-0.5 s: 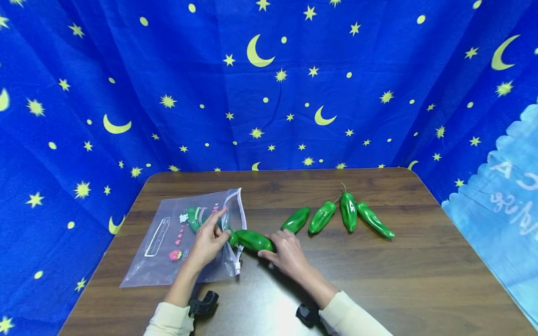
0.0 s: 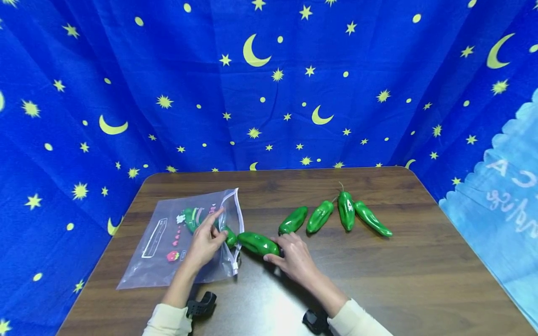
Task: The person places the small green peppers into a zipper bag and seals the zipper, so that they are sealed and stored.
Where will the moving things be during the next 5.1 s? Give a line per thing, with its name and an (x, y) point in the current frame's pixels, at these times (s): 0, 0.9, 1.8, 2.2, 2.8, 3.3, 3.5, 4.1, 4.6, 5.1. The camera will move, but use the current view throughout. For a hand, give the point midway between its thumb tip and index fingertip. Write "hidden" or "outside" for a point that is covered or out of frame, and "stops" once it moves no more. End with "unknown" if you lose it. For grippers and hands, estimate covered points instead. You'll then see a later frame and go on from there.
green pepper: (259, 244) (249, 242) (235, 232) (232, 230) (228, 232) stops
right hand: (266, 249) (255, 247) (240, 237) (236, 235) (237, 235) (264, 232) (275, 230) (325, 220) (362, 221) (376, 223)

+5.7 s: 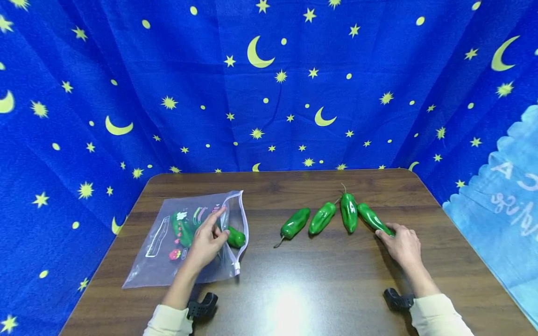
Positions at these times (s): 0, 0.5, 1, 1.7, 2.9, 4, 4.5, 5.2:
green pepper: (375, 220) (379, 222) (376, 220) (343, 220) (294, 242) (274, 249) (265, 241) (252, 233)
right hand: (382, 228) (388, 227) (384, 227) (352, 228) (303, 245) (282, 251) (272, 242) (255, 236)

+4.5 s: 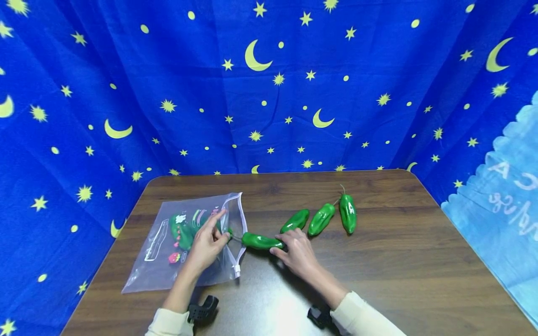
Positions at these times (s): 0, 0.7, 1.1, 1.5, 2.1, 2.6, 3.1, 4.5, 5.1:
green pepper: (264, 243) (251, 235) (239, 234) (235, 233) (226, 233) stops
right hand: (271, 244) (254, 238) (244, 239) (239, 237) (229, 238) (239, 237) (266, 233) (346, 213) (349, 215)

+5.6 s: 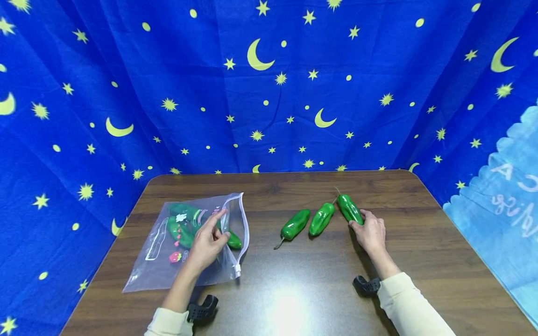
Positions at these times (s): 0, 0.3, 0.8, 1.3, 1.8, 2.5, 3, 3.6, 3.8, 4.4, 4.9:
green pepper: (351, 211) (351, 211) (358, 208) (345, 209) (326, 213) (294, 231) (281, 240) (271, 242) (264, 241) (250, 237) (240, 234)
right hand: (356, 216) (359, 216) (366, 213) (354, 215) (333, 219) (302, 233) (289, 241) (277, 242) (271, 241) (254, 236) (244, 234)

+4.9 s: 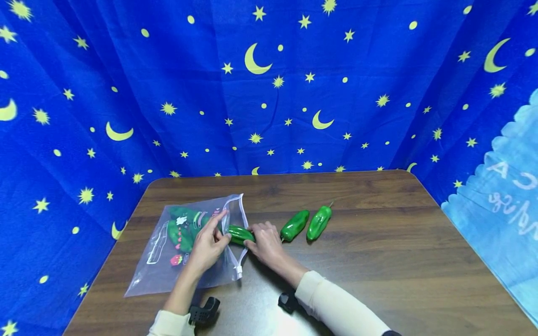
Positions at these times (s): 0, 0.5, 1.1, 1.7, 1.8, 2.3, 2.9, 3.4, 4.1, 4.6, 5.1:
green pepper: (319, 223) (319, 223) (319, 223) (319, 223) (319, 223) (319, 223) (319, 223) (318, 219) (325, 213) (329, 211) (335, 210)
right hand: (244, 236) (235, 239) (235, 238) (260, 236) (268, 233) (299, 223) (314, 224) (311, 223) (326, 220) (335, 219) (341, 216)

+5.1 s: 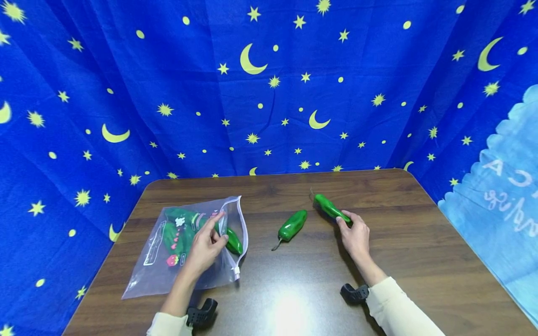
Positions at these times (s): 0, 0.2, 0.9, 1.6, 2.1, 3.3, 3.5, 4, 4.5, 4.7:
green pepper: (332, 209) (326, 207) (295, 218) (269, 237) (256, 239) (234, 235) (232, 235) (225, 234) (211, 232) (211, 232)
right hand: (339, 215) (334, 215) (304, 224) (279, 240) (265, 242) (240, 237) (237, 236) (228, 236) (224, 240) (230, 237)

